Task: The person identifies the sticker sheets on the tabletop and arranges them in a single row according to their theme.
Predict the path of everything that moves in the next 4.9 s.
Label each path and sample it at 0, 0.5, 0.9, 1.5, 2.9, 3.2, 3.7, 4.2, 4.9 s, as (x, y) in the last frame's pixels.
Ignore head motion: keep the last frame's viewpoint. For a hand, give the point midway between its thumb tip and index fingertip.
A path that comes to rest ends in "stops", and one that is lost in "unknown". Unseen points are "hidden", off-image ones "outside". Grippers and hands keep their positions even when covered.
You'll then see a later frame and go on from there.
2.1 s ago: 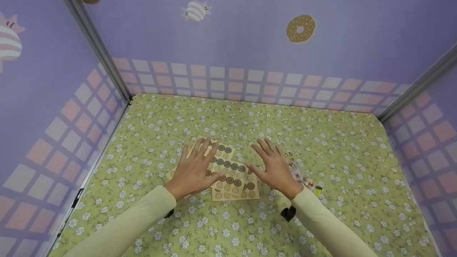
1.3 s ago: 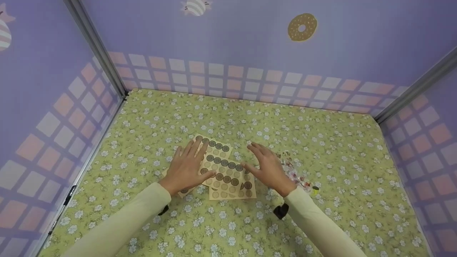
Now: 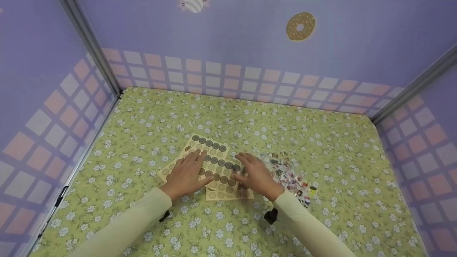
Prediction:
tan sheet of round stickers: (221, 173) (221, 173) (221, 173) (219, 173) (217, 173) (217, 172) (217, 165) (219, 161) (219, 161)
left hand: (207, 160) (207, 167) (207, 168) (204, 168) (202, 166) (201, 164) (200, 158) (200, 154) (200, 154)
right hand: (231, 162) (227, 168) (225, 174) (225, 175) (226, 175) (227, 173) (230, 167) stops

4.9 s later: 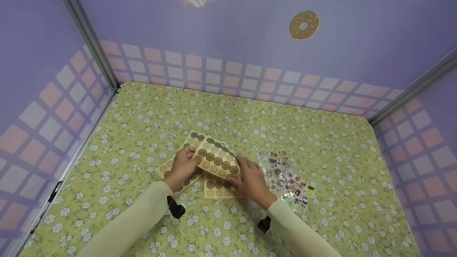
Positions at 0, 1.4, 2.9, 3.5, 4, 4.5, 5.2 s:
tan sheet of round stickers: (218, 158) (220, 161) (234, 145) (236, 144) (247, 139) (264, 134) (274, 131)
left hand: (199, 151) (203, 147) (220, 151) (223, 148) (218, 148) (206, 156) (192, 168)
right hand: (229, 164) (233, 165) (246, 155) (249, 153) (258, 149) (272, 146) (282, 141)

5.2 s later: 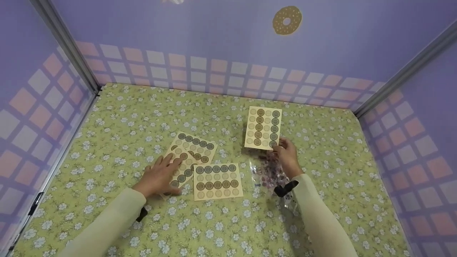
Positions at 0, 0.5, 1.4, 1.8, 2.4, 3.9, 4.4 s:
tan sheet of round stickers: (174, 168) (175, 169) (175, 167) (175, 166) (175, 167) (189, 151) (208, 146)
left hand: (180, 170) (178, 171) (177, 172) (177, 171) (176, 167) (186, 149) (204, 144)
right hand: (271, 137) (274, 135) (276, 130) (279, 130) (284, 131) (265, 131) (261, 135)

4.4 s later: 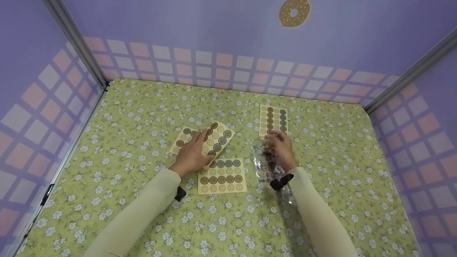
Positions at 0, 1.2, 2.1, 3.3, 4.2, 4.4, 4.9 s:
tan sheet of round stickers: (212, 141) (235, 139) (244, 139) (237, 135) (233, 137) stops
left hand: (209, 139) (231, 135) (235, 132) (223, 130) (223, 137) stops
right hand: (267, 130) (247, 139) (255, 140) (248, 139) (243, 145) stops

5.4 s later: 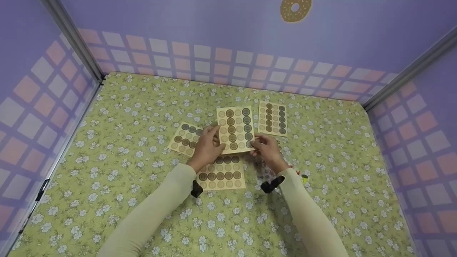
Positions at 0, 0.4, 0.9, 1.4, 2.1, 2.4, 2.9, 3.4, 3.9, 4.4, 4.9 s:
tan sheet of round stickers: (236, 130) (240, 127) (243, 125) (243, 124) (245, 119) stops
left hand: (221, 132) (219, 135) (211, 145) (211, 157) (210, 159) unknown
right hand: (248, 135) (252, 133) (254, 131) (253, 130) (256, 126) (257, 125) (254, 123) (255, 121) (259, 122) (262, 123) (252, 125)

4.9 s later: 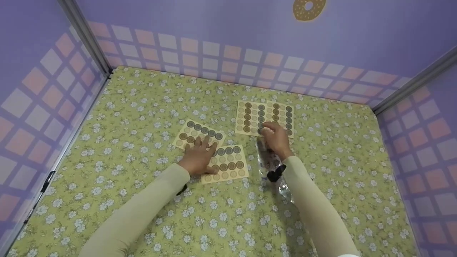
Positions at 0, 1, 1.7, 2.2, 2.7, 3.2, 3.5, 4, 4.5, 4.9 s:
tan sheet of round stickers: (224, 163) (223, 164) (223, 164) (223, 164) (223, 164) (223, 161) (224, 160) (224, 160) (231, 157) (234, 155)
right hand: (258, 125) (247, 126) (265, 128) (267, 126) (269, 122) (268, 126) (257, 132) (241, 144) (243, 138) (248, 137)

